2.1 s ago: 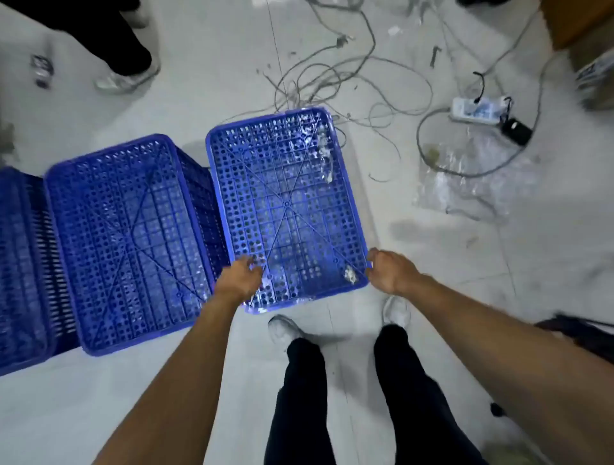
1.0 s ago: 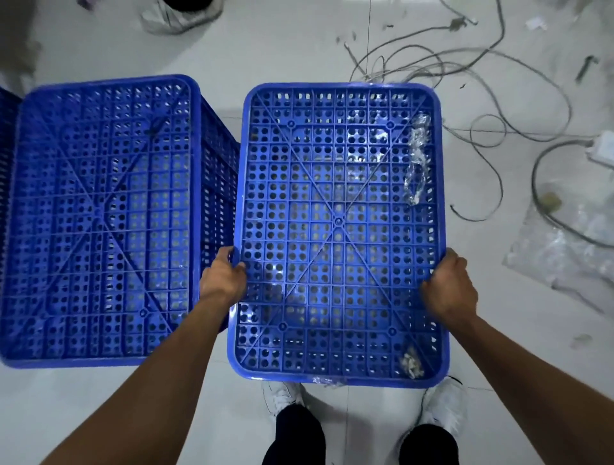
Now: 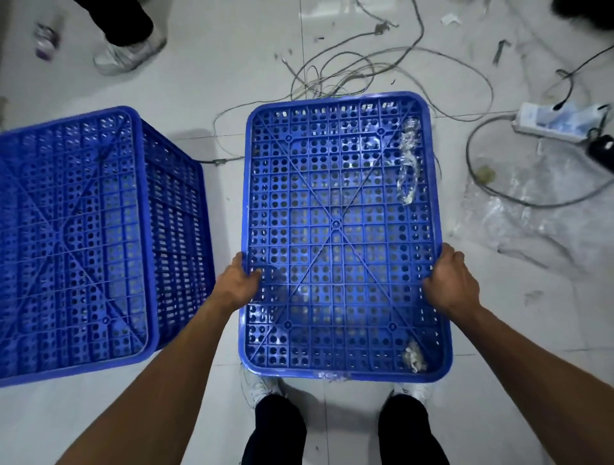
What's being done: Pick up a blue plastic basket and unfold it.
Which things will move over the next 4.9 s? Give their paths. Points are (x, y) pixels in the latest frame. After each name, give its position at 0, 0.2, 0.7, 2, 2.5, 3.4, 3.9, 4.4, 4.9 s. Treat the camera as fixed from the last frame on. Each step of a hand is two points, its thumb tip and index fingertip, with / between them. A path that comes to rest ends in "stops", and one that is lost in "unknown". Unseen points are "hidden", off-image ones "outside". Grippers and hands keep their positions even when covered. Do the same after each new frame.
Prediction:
blue perforated plastic basket: (339, 230) (349, 230) (345, 229) (265, 241) (318, 239) (379, 225) (336, 226) (307, 253) (288, 258)
left hand: (262, 268)/(242, 251) (287, 281)/(258, 253) (355, 243)/(341, 215) (180, 238)/(166, 239) (243, 244)/(230, 244) (305, 258)/(303, 226) (333, 239)/(328, 242) (256, 249)/(243, 278) (221, 294)/(209, 295)
right hand: (431, 280)/(441, 256) (446, 271)/(456, 247) (424, 260)/(442, 228) (352, 244)/(360, 269) (399, 223)/(413, 261) (468, 231)/(469, 269) (339, 253)/(356, 264) (249, 309)/(271, 303) (322, 286)/(332, 293)

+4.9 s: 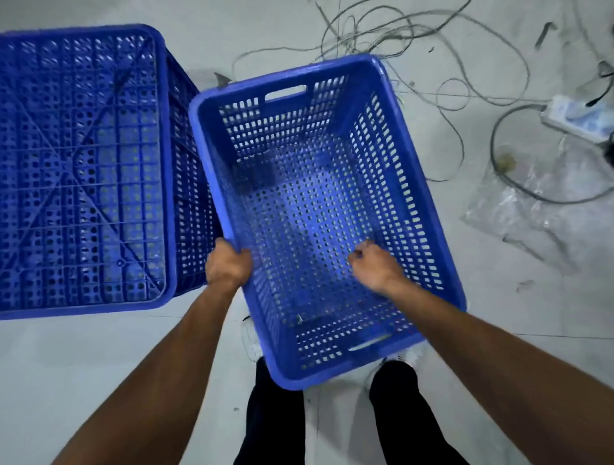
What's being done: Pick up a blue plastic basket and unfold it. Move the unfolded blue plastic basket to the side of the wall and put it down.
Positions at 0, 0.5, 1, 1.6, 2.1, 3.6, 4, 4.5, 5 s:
blue perforated plastic basket: (317, 221) (311, 222) (314, 226) (357, 237) outside hidden hidden hidden outside
left hand: (246, 249)/(231, 250) (232, 252)/(212, 246) (231, 245)/(213, 244) (214, 242)/(186, 240) unknown
right hand: (351, 253)/(358, 260) (406, 194)/(423, 193) (413, 198)/(415, 192) (516, 192)/(514, 176) outside unknown

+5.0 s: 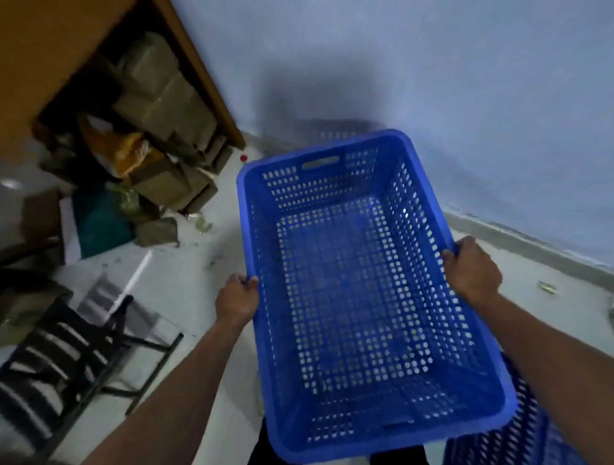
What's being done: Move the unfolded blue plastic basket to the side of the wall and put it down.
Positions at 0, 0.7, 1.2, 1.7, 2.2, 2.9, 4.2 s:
blue perforated plastic basket: (357, 292) (362, 293) (363, 289) (367, 284) (366, 270) (369, 230) (380, 223)
left hand: (255, 276)/(249, 286) (278, 298)/(272, 297) (265, 285)/(272, 275) (269, 283)/(281, 271) (286, 291)/(297, 283) (316, 278)/(326, 274) (470, 361)/(474, 308)
right hand: (449, 252)/(459, 254) (435, 256)/(439, 252) (324, 331)/(334, 313) (291, 365)/(300, 341) (351, 397)/(352, 371) (434, 330)/(421, 310) outside

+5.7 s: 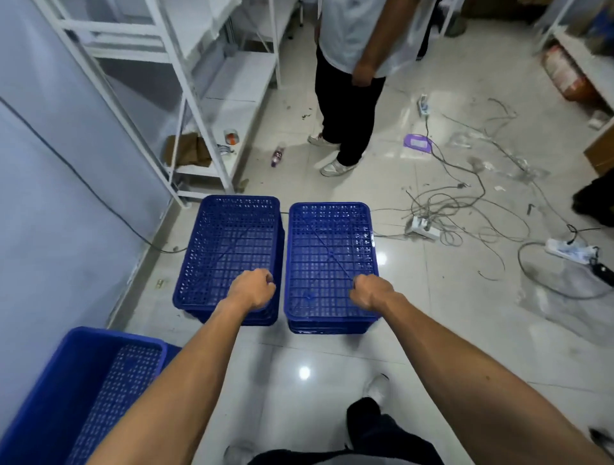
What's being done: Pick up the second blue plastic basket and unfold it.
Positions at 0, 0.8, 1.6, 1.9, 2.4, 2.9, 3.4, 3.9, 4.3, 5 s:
blue perforated plastic basket: (330, 264) (330, 264) (325, 269) (322, 269) (357, 278) (379, 282) (378, 281) (368, 275) (362, 272) (333, 275)
left hand: (270, 284)/(270, 282) (301, 283)/(300, 286) (292, 284)/(283, 278) (292, 286)/(284, 280) (319, 289)/(315, 283) (347, 293)/(340, 286) (371, 284)/(360, 277) (402, 266)/(399, 274) (390, 266)/(379, 264) (310, 259)/(303, 256)
right hand: (353, 290)/(358, 292) (383, 293)/(385, 293) (372, 288)/(378, 285) (375, 291)/(381, 287) (405, 307)/(413, 305) (430, 315)/(438, 314) (439, 301)/(448, 302) (406, 292)/(416, 290) (376, 287)/(385, 279) (371, 289)/(376, 302)

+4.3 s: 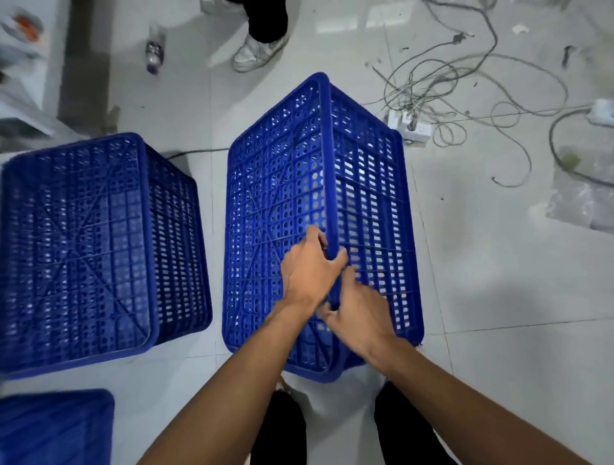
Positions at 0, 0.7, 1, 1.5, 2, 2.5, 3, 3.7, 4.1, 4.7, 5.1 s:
blue perforated plastic basket: (319, 225) (262, 237) (257, 247) (298, 248) (364, 241) (322, 240) (286, 248) (274, 249) (267, 249) (289, 241) (298, 241)
left hand: (346, 247)/(323, 246) (193, 256)/(180, 250) (189, 276)/(178, 265) (234, 285)/(227, 283) (290, 267)/(284, 261) (268, 275)/(259, 280) (281, 259)/(260, 261) (212, 273)/(199, 271) (199, 273)/(186, 273) (221, 269)/(210, 275) (233, 271)/(225, 276)
right hand: (323, 296)/(341, 271) (321, 286)/(337, 298) (320, 288)/(319, 287) (367, 281)/(366, 282) (426, 287)/(424, 287) (366, 293)/(368, 291) (259, 318)/(282, 325) (362, 270)/(370, 258) (355, 255)/(365, 256) (368, 240)/(380, 238) (376, 227)/(387, 235)

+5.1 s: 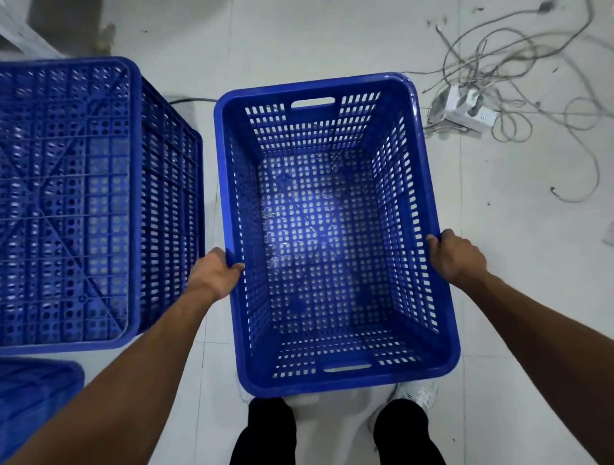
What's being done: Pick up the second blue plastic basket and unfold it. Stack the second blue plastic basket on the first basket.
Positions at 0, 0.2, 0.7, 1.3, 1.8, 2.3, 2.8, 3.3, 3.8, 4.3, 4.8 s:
blue perforated plastic basket: (328, 238) (327, 236) (334, 248) (412, 340) hidden hidden hidden hidden outside outside outside
left hand: (240, 262)/(229, 268) (236, 248)/(223, 242) (229, 255)/(224, 245) (94, 358)/(82, 341) unknown
right hand: (430, 234)/(440, 246) (431, 223)/(437, 221) (437, 222)/(444, 222) outside unknown

